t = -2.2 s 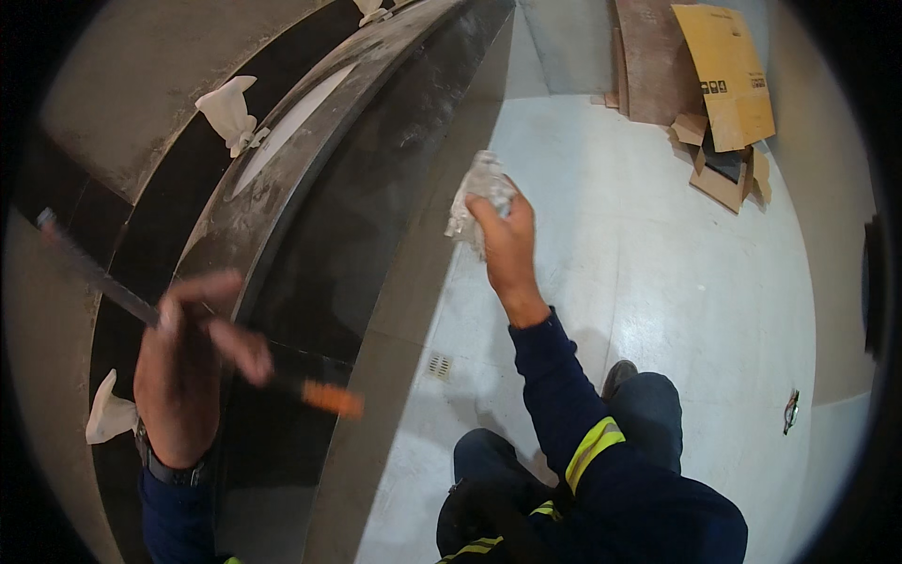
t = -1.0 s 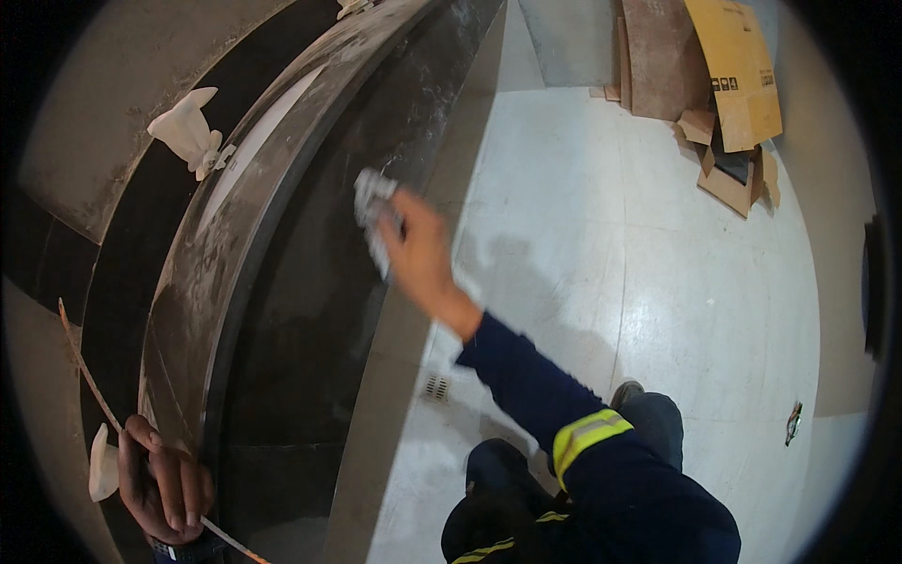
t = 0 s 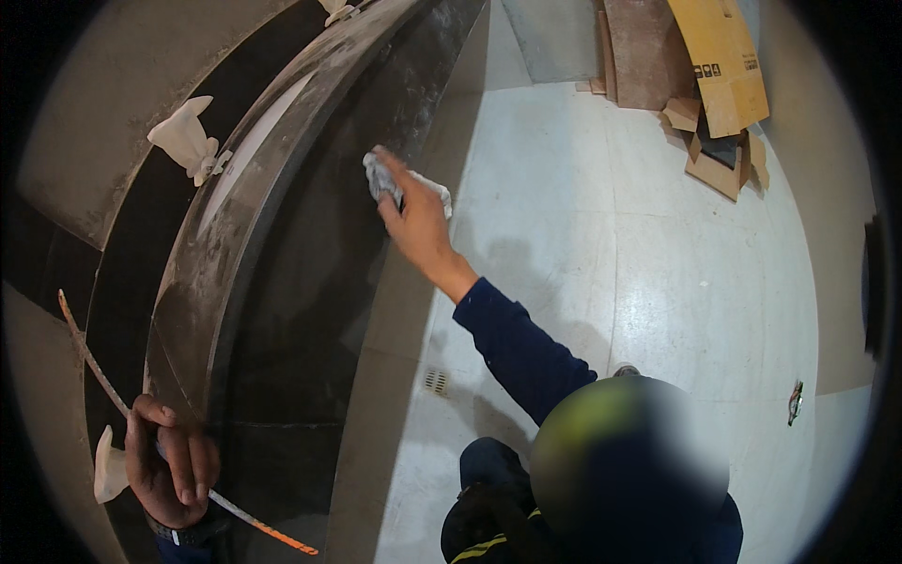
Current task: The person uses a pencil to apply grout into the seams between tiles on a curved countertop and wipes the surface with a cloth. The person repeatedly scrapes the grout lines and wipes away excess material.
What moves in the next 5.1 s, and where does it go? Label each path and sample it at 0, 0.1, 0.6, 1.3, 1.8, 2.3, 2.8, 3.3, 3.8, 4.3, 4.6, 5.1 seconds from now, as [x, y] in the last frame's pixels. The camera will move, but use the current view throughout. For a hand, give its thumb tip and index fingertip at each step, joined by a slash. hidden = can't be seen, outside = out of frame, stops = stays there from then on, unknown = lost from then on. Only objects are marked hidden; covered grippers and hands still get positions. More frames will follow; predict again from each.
crumpled white cloth: [397, 183] [407, 191] [402, 180] [401, 190] [401, 196] [396, 211] [140, 291] [247, 185] [268, 157] [189, 382] [204, 518] [140, 541]
thin blade with orange ends: [159, 451] [156, 451] [157, 446] [156, 452] [154, 446] [162, 441] [245, 455] [311, 508] outside outside outside [118, 516]
left hand: [125, 411]/[159, 412] [121, 414]/[155, 415] [122, 412]/[158, 414] [120, 416]/[157, 417] [120, 413]/[156, 416] [138, 413]/[204, 418] [243, 501]/[293, 459] [300, 541]/[338, 501] outside outside outside outside/[201, 492]
right hand: [387, 194]/[381, 155] [383, 211]/[372, 166] [395, 207]/[378, 160] [392, 216]/[376, 162] [395, 213]/[378, 166] [405, 204]/[397, 168] [178, 200]/[172, 176] [248, 224]/[246, 210] [266, 155]/[283, 143] [204, 350]/[209, 326] [176, 505]/[174, 482] unknown

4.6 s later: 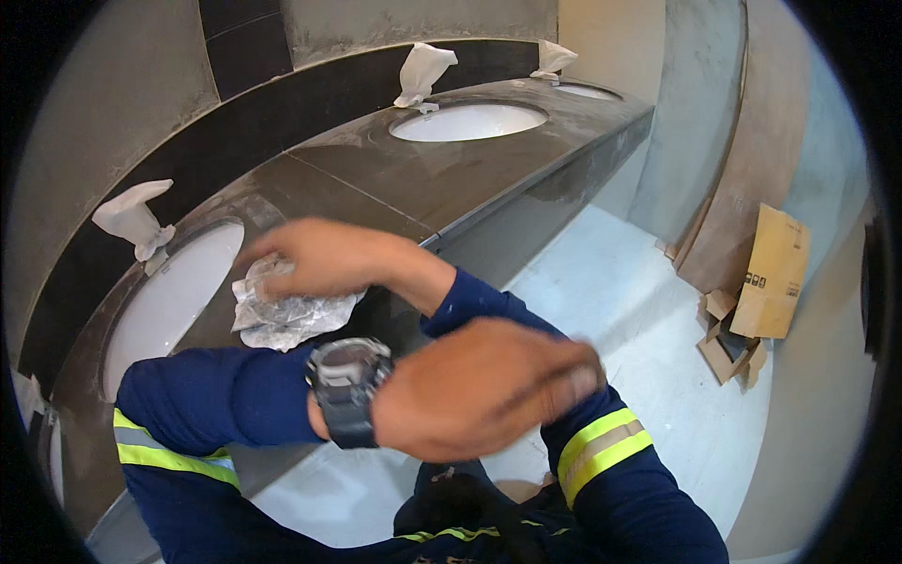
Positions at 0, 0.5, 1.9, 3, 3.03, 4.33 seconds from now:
crumpled white cloth: [289, 307] [330, 237] [423, 219] [438, 411] stops
thin blade with orange ends: [571, 378] [557, 198] [571, 324] [436, 135] [436, 135] [540, 219]
left hand: [586, 376]/[581, 378] [537, 265]/[519, 248] [377, 262]/[403, 216] [426, 404]/[434, 381] [426, 404]/[433, 382] [422, 419]/[418, 396]
right hand: [260, 277]/[257, 264] [584, 147]/[537, 119] [565, 309]/[552, 297] [376, 165]/[353, 167] [374, 165]/[351, 168] [500, 219]/[466, 206]

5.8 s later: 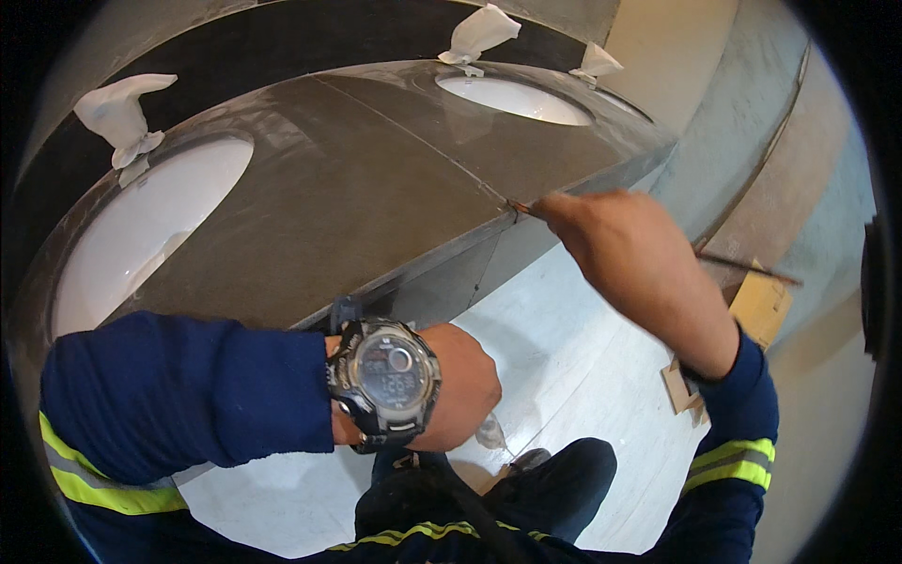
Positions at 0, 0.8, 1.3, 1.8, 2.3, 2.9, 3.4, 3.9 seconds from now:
crumpled white cloth: [489, 431] [480, 439] [445, 72] [608, 449] [486, 169] [476, 145] [482, 145] [474, 140]
thin blade with orange ends: [651, 243] [527, 98] [658, 359] [587, 380] [587, 386] [549, 291] [543, 292] [523, 389]
left hand: [450, 419]/[449, 394] [447, 425]/[448, 410] [406, 55]/[431, 37] [569, 412]/[601, 378] [449, 176]/[462, 162] [452, 149]/[464, 128] [455, 145]/[472, 123] [449, 138]/[468, 119]
right hand: [552, 217]/[539, 201] [425, 118]/[419, 117] [627, 333]/[616, 319] [550, 350]/[546, 343] [551, 356]/[547, 351] [520, 268]/[521, 257] [511, 260]/[517, 255] [482, 354]/[481, 350]

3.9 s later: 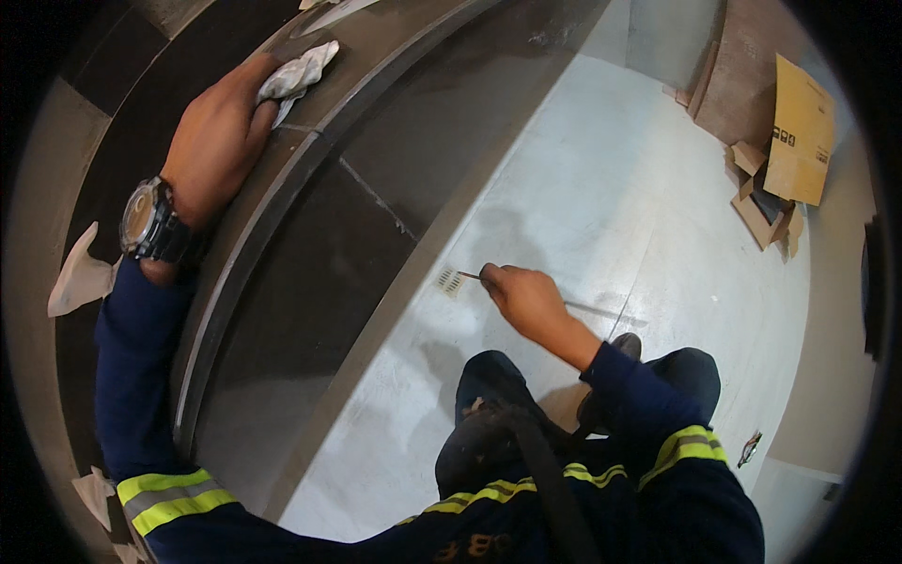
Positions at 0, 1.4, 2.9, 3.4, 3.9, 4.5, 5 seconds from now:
crumpled white cloth: [297, 76] [276, 72] [262, 73] [249, 72] [226, 68] [235, 53] [248, 69]
thin blade with orange ends: [550, 298] [435, 283] [443, 288] [443, 286] [436, 282] [459, 283] [450, 281]
left hand: [266, 100]/[278, 64] [251, 96]/[267, 59] [240, 99]/[244, 56] [227, 104]/[225, 61] [205, 105]/[198, 68] [211, 88]/[204, 51] [234, 100]/[230, 65]
right hand: [483, 275]/[484, 270] [408, 269]/[406, 257] [422, 279]/[420, 264] [420, 278]/[416, 265] [410, 271]/[408, 255] [426, 271]/[422, 254] [413, 271]/[410, 254]

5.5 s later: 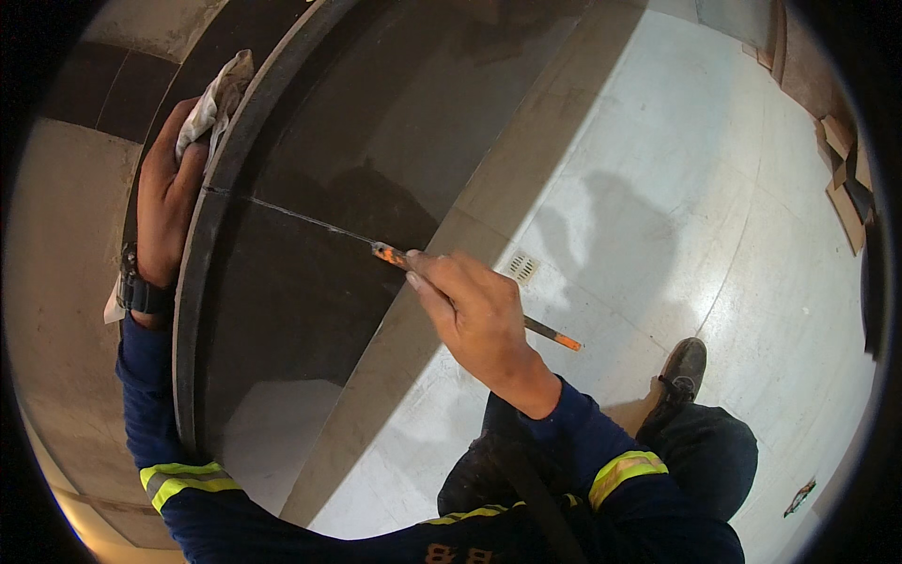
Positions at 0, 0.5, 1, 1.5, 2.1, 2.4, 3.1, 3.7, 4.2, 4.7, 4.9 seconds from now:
crumpled white cloth: [214, 106] [216, 106] [218, 103] [222, 107] [227, 105] [226, 104] [231, 103] [184, 118] [169, 111] [177, 104] [170, 107]
thin blade with orange ends: [476, 296] [489, 302] [487, 299] [461, 307] [461, 300] [454, 298] [415, 212] [517, 271] [472, 305] [470, 302] [480, 298]
left hand: [198, 140]/[208, 104] [200, 141]/[210, 103] [202, 138]/[214, 103] [207, 137]/[218, 101] [211, 135]/[223, 101] [212, 137]/[221, 100] [214, 135]/[216, 95] [178, 154]/[172, 111] [166, 157]/[165, 113] [166, 154]/[164, 110] [159, 161]/[162, 114]
right hand: [421, 284]/[419, 263] [427, 279]/[424, 263] [418, 282]/[418, 259] [387, 270]/[386, 255] [386, 264]/[391, 254] [375, 261]/[380, 250] [317, 200]/[319, 184] [505, 278]/[501, 258] [439, 298]/[425, 268] [437, 292]/[420, 262] [449, 291]/[436, 260]

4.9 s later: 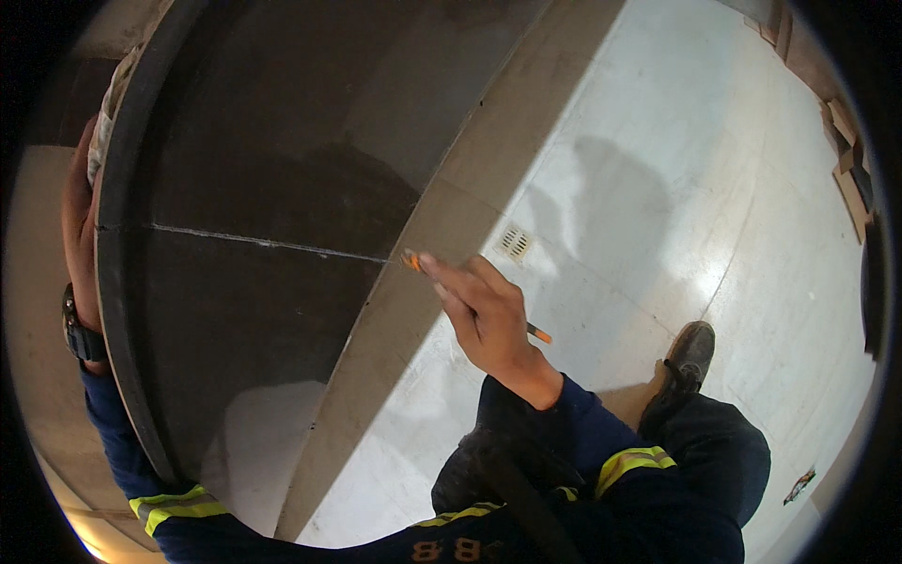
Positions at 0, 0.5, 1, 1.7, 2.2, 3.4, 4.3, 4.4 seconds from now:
crumpled white cloth: [109, 117] hidden hidden [144, 108] [149, 112] [158, 115] [150, 109] [141, 109]
thin blade with orange ends: [476, 298] [464, 303] [464, 310] [426, 301] [416, 309] [415, 277] [669, 292] [664, 298]
right hand: [440, 289]/[423, 256] [425, 308]/[410, 272] [418, 310]/[398, 272] [382, 298]/[356, 257] [352, 292]/[320, 251] [366, 261]/[341, 223] [562, 297]/[553, 284] [537, 314]/[525, 294]

